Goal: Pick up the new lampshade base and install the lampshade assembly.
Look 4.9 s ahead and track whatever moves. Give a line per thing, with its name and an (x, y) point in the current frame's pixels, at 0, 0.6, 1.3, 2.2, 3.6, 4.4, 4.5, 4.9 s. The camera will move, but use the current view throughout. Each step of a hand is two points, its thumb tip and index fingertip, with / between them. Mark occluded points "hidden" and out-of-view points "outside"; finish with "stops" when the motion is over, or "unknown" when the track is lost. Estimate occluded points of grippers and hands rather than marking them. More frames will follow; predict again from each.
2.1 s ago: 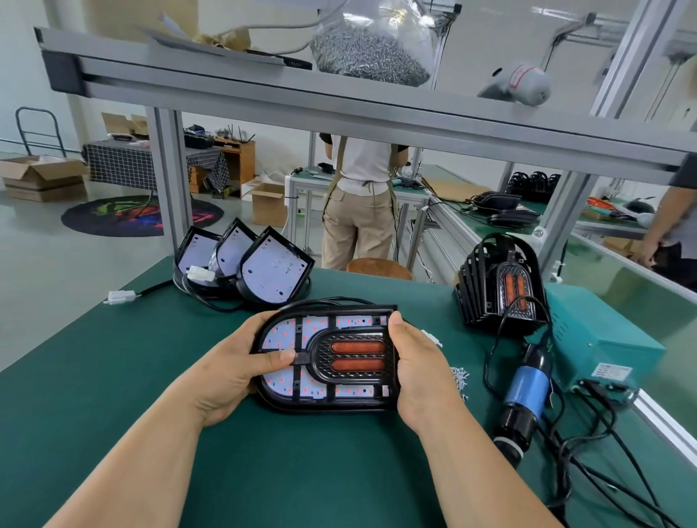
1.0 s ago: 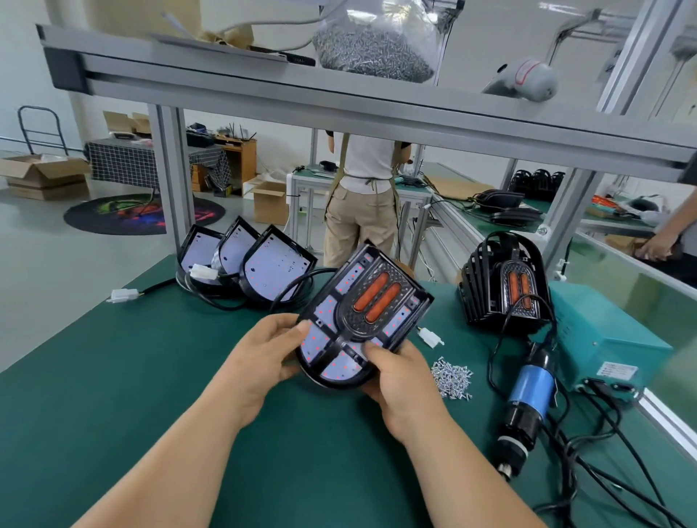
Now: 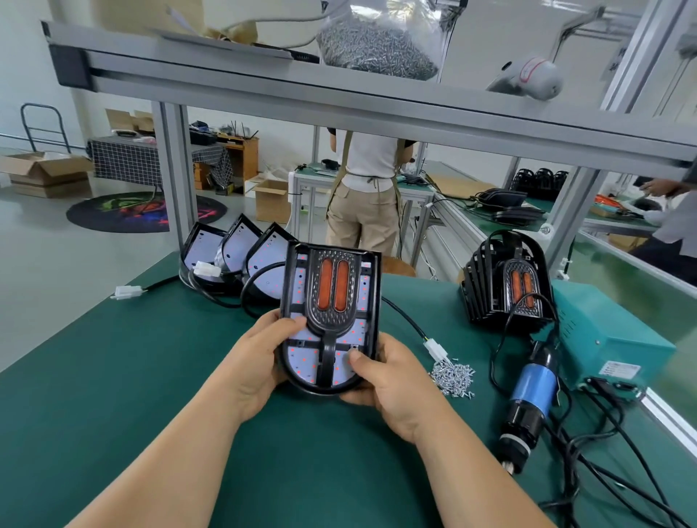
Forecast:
black lampshade assembly with orange strips: (330, 319) (347, 340) (334, 375) (338, 361) (342, 381) (336, 358) (336, 357) (350, 344)
left hand: (308, 323)/(311, 313) (333, 330)/(339, 319) (273, 288)/(323, 329) (336, 349)/(348, 351) (337, 352)/(339, 353) (329, 329)/(326, 323) (328, 327)/(326, 322) (336, 347)/(340, 343)
right hand: (345, 352)/(341, 341) (376, 316)/(353, 326) (343, 337)/(333, 344) (335, 355)/(354, 334) (347, 335)/(352, 350) (329, 373)/(325, 348) (329, 374)/(326, 345) (341, 357)/(339, 335)

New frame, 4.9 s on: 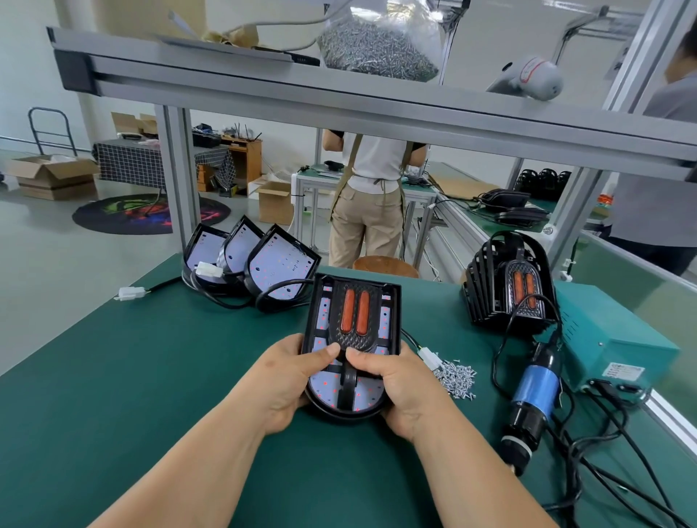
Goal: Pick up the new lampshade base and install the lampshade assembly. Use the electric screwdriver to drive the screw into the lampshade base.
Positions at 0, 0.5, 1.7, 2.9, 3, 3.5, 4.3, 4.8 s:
black lampshade assembly with orange strips: (351, 345) (341, 351) (343, 362) (381, 388) stops
blue and black electric screwdriver: (535, 392) (535, 392) (535, 392) (535, 392) (535, 392) (535, 392) (531, 392) (550, 376)
left hand: (337, 348)/(340, 344) (335, 334)/(332, 323) (333, 342)/(334, 339) (300, 311)/(300, 314) (327, 309)/(336, 314) (401, 318)/(417, 315) (385, 314)/(382, 316) (437, 355)/(433, 342)
right hand: (341, 359)/(340, 337) (333, 371)/(336, 338) (343, 337)/(334, 351) (442, 358)/(442, 369) (442, 359)/(451, 379) (414, 318)/(412, 328) (496, 374)/(560, 372) (533, 362)/(542, 378)

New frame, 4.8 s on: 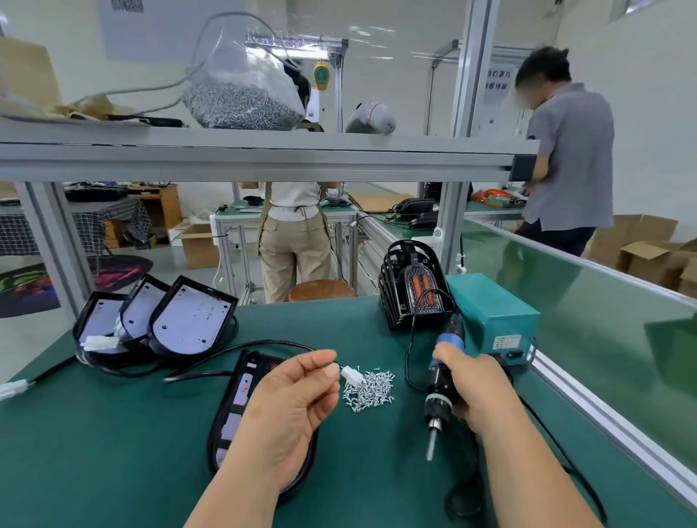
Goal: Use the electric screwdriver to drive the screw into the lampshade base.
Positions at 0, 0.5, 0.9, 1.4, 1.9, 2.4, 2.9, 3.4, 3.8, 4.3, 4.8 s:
blue and black electric screwdriver: (445, 363) (477, 340) (490, 341) (494, 341) (494, 339) (458, 317) (480, 335) (482, 337) (477, 339) (476, 340) (475, 334)
small silver screw: hidden hidden (358, 382) (366, 394) (364, 394) (337, 374) (350, 386) (343, 379) (342, 381) (346, 381) (357, 381)
left hand: (334, 373)/(334, 360) (347, 376)/(355, 374) (344, 380)/(356, 380) (361, 391)/(371, 404) (361, 390)/(368, 404) (335, 372)/(340, 375) (349, 376)/(359, 381) (342, 373)/(351, 383) (344, 376)/(351, 380) (348, 376)/(355, 384) (363, 369)/(374, 380)
right hand: (431, 353)/(441, 366) (464, 309)/(458, 318) (477, 307)/(470, 321) (479, 308)/(471, 325) (479, 307)/(473, 319) (450, 292)/(450, 282) (478, 298)/(483, 301) (479, 298)/(483, 304) (471, 301)/(475, 305) (471, 303)/(476, 303) (472, 294)/(477, 287)

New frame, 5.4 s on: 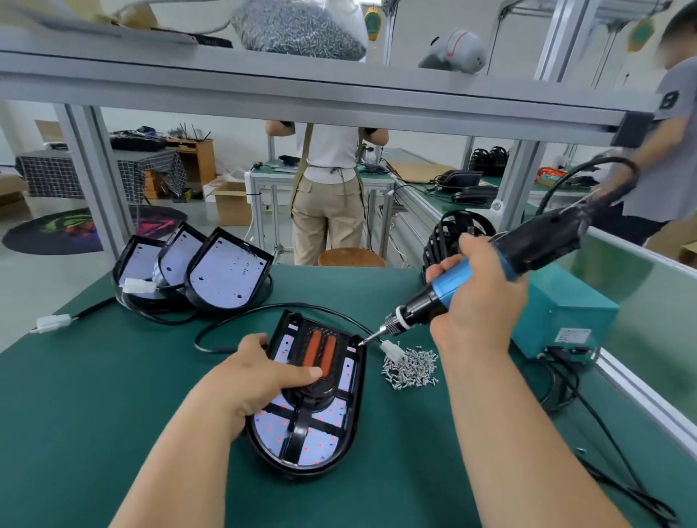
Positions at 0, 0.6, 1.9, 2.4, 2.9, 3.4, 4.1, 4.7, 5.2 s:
black lampshade assembly with orange strips: (308, 392) (316, 390) (322, 390) (323, 391) (322, 392) (324, 392) (360, 376) stops
blue and black electric screwdriver: (470, 274) (453, 280) (426, 277) (428, 279) (429, 279) (428, 279) (519, 271) (527, 270) (526, 270)
left hand: (334, 376)/(286, 347) (320, 385)/(317, 337) (325, 382)/(324, 341) (334, 379)/(328, 337) (331, 381)/(326, 337) (327, 379)/(330, 339) (391, 374)/(393, 369) (380, 383)/(393, 382) (390, 384)/(394, 378)
right hand: (454, 238)/(471, 247) (435, 246)/(453, 254) (403, 243)/(419, 253) (405, 243)/(423, 257) (407, 243)/(429, 254) (403, 244)/(419, 255) (508, 233)/(530, 246) (516, 233)/(537, 243) (514, 233)/(536, 244)

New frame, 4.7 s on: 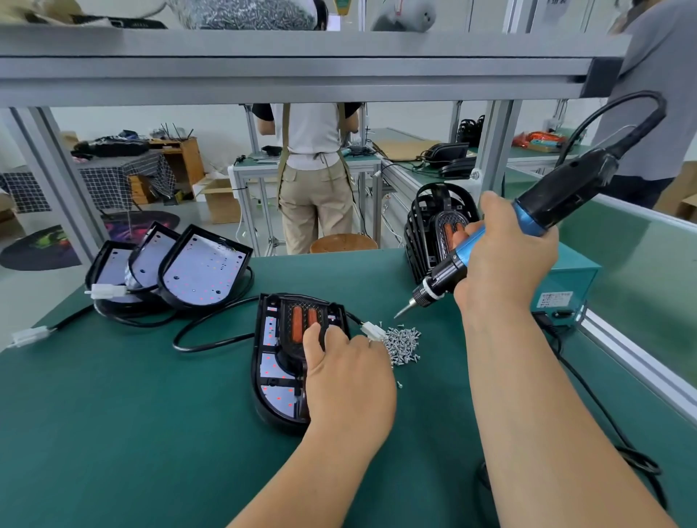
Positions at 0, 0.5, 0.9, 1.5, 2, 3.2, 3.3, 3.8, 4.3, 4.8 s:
black lampshade assembly with orange strips: (298, 359) (298, 359) (298, 359) (298, 359) (298, 359) (298, 359) (298, 359) (288, 367) (286, 368) (291, 369)
blue and black electric screwdriver: (495, 236) (494, 236) (493, 236) (483, 230) (474, 221) (475, 211) (463, 212) (363, 260) (344, 267) (296, 275)
small silver screw: hidden hidden hidden (332, 286) (324, 283) (326, 282) (320, 296) (281, 369) (269, 377) hidden
left hand: (359, 365)/(372, 362) (370, 365)/(375, 359) (351, 373)/(375, 349) (323, 278)/(324, 283) (328, 276)/(332, 285) (300, 249)/(285, 260) (253, 259)/(222, 249) (260, 332)/(290, 344) (256, 325)/(287, 347) (252, 332)/(269, 337)
right hand: (481, 198)/(504, 207) (479, 199)/(502, 208) (479, 198)/(501, 206) (476, 189)/(480, 205) (465, 175)/(466, 192) (466, 157)/(472, 172) (447, 163)/(456, 177) (344, 221)/(357, 236) (325, 223)/(343, 234) (275, 236)/(297, 248)

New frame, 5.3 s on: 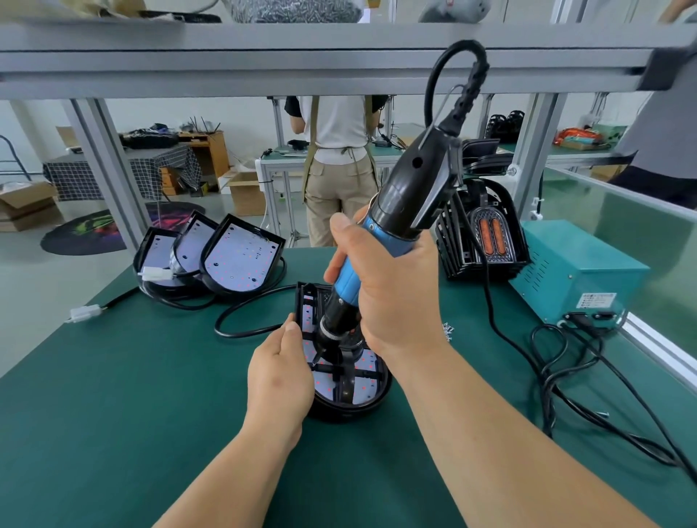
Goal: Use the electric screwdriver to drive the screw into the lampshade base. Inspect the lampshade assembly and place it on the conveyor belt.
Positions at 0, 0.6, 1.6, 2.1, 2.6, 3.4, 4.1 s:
black lampshade assembly with orange strips: (343, 353) (344, 352) (345, 349) (345, 346) (346, 344) (326, 309) (294, 289)
blue and black electric screwdriver: (370, 259) (369, 259) (472, 227) (506, 332) (499, 332) (508, 340) (508, 340)
left hand: (292, 320)/(315, 337) (291, 321)/(313, 348) (292, 319)/(305, 318) (320, 326)/(278, 312) (310, 315)/(286, 304) (293, 321)/(305, 286) (284, 318)/(296, 297)
right hand: (334, 221)/(349, 232) (335, 224)/(349, 238) (468, 151)/(456, 194) (485, 309)/(494, 315) (477, 317)/(511, 342) (376, 333)/(416, 366) (320, 366)/(294, 375)

